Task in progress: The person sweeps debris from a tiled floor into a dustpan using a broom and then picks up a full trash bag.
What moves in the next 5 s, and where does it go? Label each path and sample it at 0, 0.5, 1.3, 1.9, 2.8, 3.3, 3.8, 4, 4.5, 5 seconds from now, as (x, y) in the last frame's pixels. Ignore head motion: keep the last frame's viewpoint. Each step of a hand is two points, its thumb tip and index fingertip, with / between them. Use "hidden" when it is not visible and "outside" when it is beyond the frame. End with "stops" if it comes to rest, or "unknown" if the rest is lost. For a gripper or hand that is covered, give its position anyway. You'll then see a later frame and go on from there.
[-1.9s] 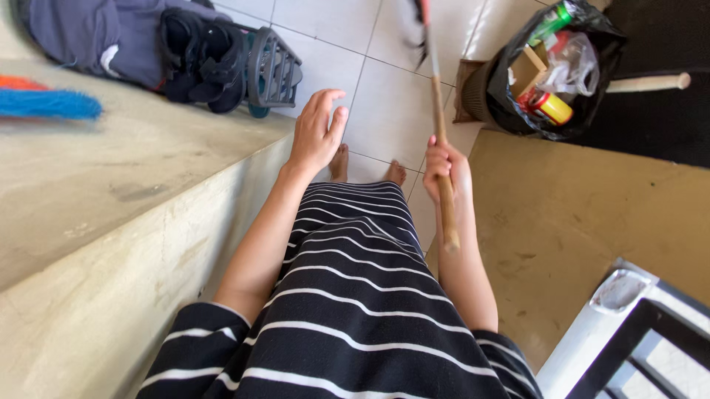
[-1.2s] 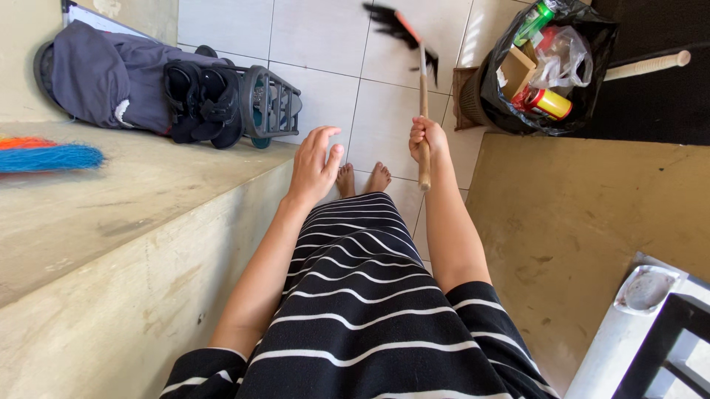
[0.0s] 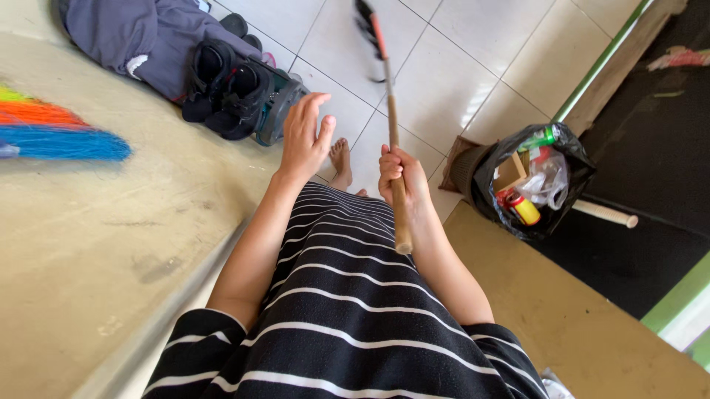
wooden-handled broom with red head and black bristles: (390, 98) (389, 87) (310, 21) (295, 50) (285, 54) stops
left hand: (332, 115)/(327, 96) (313, 91)/(308, 75) (217, 102)/(205, 87) (210, 142)/(174, 141) (259, 115)/(223, 95) (342, 98)/(322, 68) (432, 135)/(430, 105) (454, 167)/(456, 142) (462, 197)/(463, 181) (474, 138)/(465, 142)
right hand: (395, 146)/(389, 149) (396, 101)/(389, 104) (283, 15)/(281, 28) (242, 97)/(245, 104) (289, 98)/(294, 92) (375, 89)/(381, 79) (459, 154)/(464, 148) (469, 194)/(473, 190) (468, 246)/(466, 244) (463, 242)/(457, 235)

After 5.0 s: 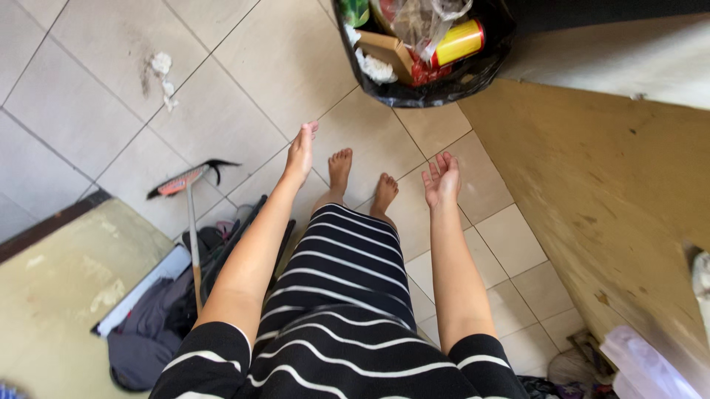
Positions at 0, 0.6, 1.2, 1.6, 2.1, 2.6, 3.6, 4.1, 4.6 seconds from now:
trash bin lined with a full black bag: (422, 42) (417, 22) (413, 26) (415, 8) (445, 147) (464, 178) (475, 194) (485, 202) (480, 190)
left hand: (304, 125)/(316, 122) (320, 28)/(342, 33) (317, 15)/(343, 31) (306, 7)/(343, 31) (362, 112)/(381, 132) (395, 131)/(405, 146) (423, 136)/(418, 124) (438, 164)/(429, 145) (416, 158)/(411, 150)
right hand: (452, 158)/(443, 153) (471, 95)/(458, 83) (473, 89)/(459, 68) (464, 88)/(446, 67) (475, 203)/(465, 183) (494, 212)/(483, 193) (520, 241)/(510, 227) (505, 249)/(511, 248) (502, 245)/(504, 239)

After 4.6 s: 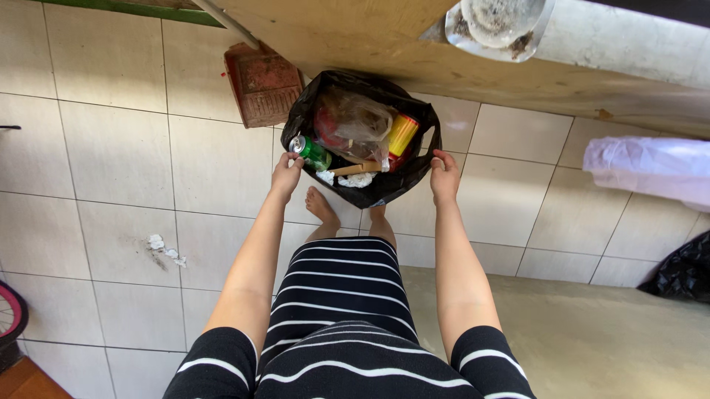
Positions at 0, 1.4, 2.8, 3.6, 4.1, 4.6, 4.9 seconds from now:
trash bin lined with a full black bag: (362, 137) (346, 139) stops
reddish dustpan with long white handle: (264, 84) (264, 84) (264, 84) (262, 81) (245, 91) (212, 130) (213, 185)
left hand: (301, 159)/(298, 157) (292, 181)/(290, 180) (95, 119)/(79, 98) (83, 64)/(72, 49) (123, 113)/(108, 96) (152, 187)/(126, 167) (124, 240)/(94, 221)
right hand: (435, 158)/(435, 152) (424, 158)/(437, 142) (173, 35)/outside (172, 5)/outside (155, 64)/(147, 58) (86, 177)/(84, 167) (57, 274)/(55, 262)

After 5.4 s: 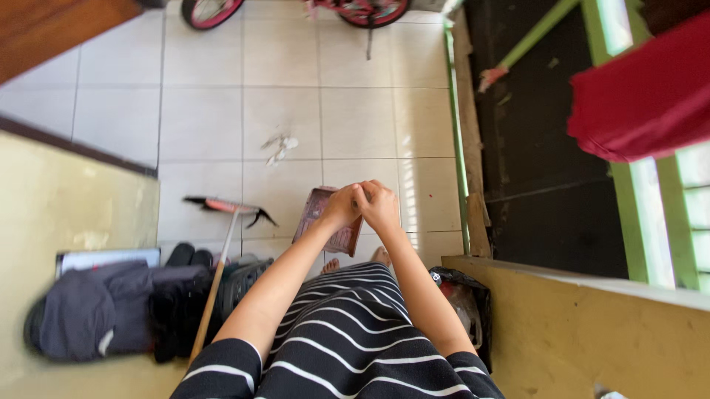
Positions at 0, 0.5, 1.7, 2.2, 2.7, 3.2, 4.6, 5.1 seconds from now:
wooden-handled broom with red head and black bristles: (222, 262) (222, 262) (222, 262) (223, 264) (254, 230) (265, 219) (316, 160) (300, 170)
reddish dustpan with long white handle: (327, 219) (331, 231) (313, 294) (319, 310) (319, 297) (303, 275) (299, 225) (301, 238)
left hand: (363, 200)/(365, 191) (312, 202)/(301, 195) (263, 362)/(262, 371) (259, 379)/(259, 387) (263, 355)/(263, 363) (257, 317)/(259, 325) (245, 230)/(246, 236) (245, 238)/(245, 245)
right hand: (356, 186)/(358, 187) (317, 180)/(314, 182) (208, 361)/(198, 360) (191, 353)/(186, 353) (264, 267)/(268, 270) (282, 250)/(278, 257) (335, 159)/(324, 163) (309, 187)/(303, 190)

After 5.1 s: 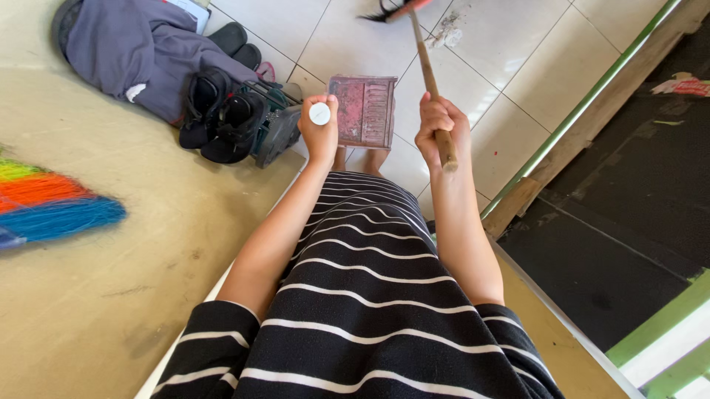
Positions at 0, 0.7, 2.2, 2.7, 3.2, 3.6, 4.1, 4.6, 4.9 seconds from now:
wooden-handled broom with red head and black bristles: (420, 44) (411, 56) (416, 67) (393, 103) (410, 101) (423, 72) outside outside outside
reddish dustpan with long white handle: (361, 111) (351, 105) (324, 80) (333, 45) (343, 10) outside outside outside outside
left hand: (332, 98)/(326, 103) (324, 95)/(316, 103) (261, 55)/(258, 63) unknown
right hand: (441, 95)/(433, 94) (449, 85)/(436, 83) (473, 70)/(448, 74) (422, 109)/(407, 113) (446, 97)/(436, 100) (440, 85)/(434, 88) (354, 15)/(342, 22) outside outside

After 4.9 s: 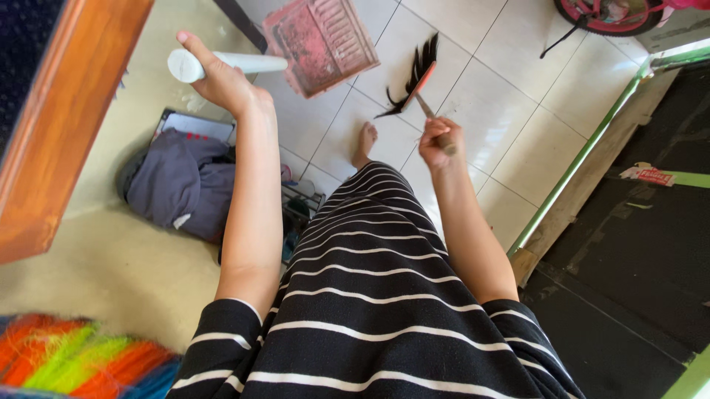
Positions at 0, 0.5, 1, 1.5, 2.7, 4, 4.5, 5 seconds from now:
wooden-handled broom with red head and black bristles: (427, 111) (379, 4) (466, 17) outside (481, 41) (445, 57) (419, 87) (472, 55)
reddish dustpan with long white handle: (319, 42) outside outside outside outside outside outside outside
left hand: (185, 42)/(186, 42) outside outside outside outside outside outside outside
right hand: (438, 115)/(431, 116) (410, 17)/(398, 19) (485, 20)/(472, 18) outside (458, 87)/(454, 76) (431, 107)/(426, 95) (433, 135)/(425, 126) (458, 89)/(452, 83)

